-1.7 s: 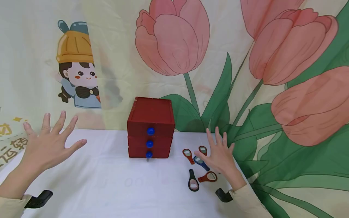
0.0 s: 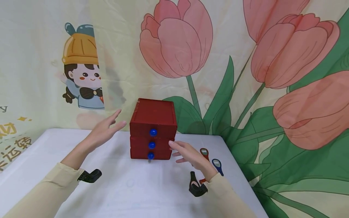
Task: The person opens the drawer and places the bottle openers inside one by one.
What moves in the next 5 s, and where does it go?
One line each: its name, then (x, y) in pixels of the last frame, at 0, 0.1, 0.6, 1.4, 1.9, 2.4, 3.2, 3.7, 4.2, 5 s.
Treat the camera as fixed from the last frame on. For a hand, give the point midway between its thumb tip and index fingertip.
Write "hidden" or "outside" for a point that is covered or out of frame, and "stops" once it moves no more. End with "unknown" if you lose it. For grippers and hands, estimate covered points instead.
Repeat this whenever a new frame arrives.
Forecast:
left hand: (122, 115) (123, 114) (129, 112) (134, 112) stops
right hand: (168, 144) (166, 143) (158, 138) (154, 135) (152, 134) (151, 133) (150, 133) (150, 133) (150, 135) (149, 142)

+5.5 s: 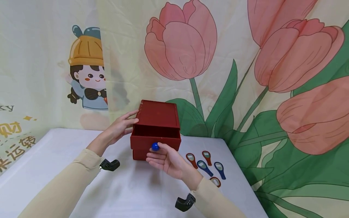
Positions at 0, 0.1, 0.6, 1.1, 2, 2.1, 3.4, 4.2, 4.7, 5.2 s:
right hand: (152, 147) (152, 147) (152, 150) (152, 153) (151, 158) (151, 158) (180, 167) (198, 171) (207, 174) (209, 183)

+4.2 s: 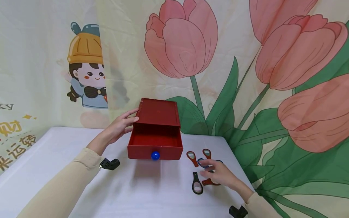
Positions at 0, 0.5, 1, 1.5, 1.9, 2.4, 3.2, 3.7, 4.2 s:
red bottle opener: (209, 182) (209, 182) (212, 181) (210, 182) (211, 183) (212, 176) (207, 151) (195, 136) (180, 130)
right hand: (199, 169) (207, 172) (209, 181) (209, 184) (210, 186) (210, 179) (206, 153) (195, 138) (180, 133)

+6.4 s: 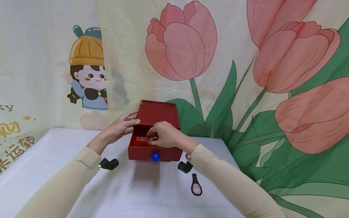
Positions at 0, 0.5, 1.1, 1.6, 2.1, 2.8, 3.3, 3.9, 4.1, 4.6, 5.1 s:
blue bottle opener: (204, 167) (204, 167) (204, 167) (204, 167) (204, 167) (204, 167) (204, 165) (204, 165) (204, 165) (207, 163) (206, 157)
right hand: (146, 141) (150, 140) (176, 132) (195, 139) (204, 154) (201, 165) (201, 165) (201, 166) (201, 166) (203, 163) (202, 158)

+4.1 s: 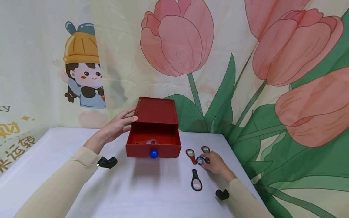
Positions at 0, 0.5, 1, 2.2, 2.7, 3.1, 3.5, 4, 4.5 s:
blue bottle opener: (203, 162) (205, 159) (204, 154) (199, 135) (194, 128) (188, 127) (182, 126) (174, 127) (167, 129)
right hand: (200, 162) (202, 159) (201, 154) (196, 136) (191, 130) (185, 128) (179, 128) (171, 128) (164, 130)

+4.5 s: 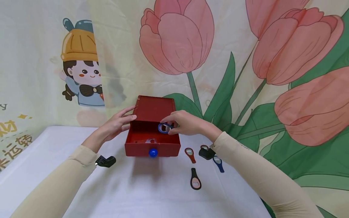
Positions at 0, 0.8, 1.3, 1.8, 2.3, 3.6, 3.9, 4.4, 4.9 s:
blue bottle opener: (166, 128) (159, 133) (157, 138) (156, 141) stops
right hand: (164, 129) (156, 134) (154, 139) (153, 140) (159, 133) (185, 144) (183, 152) (172, 162) (167, 165)

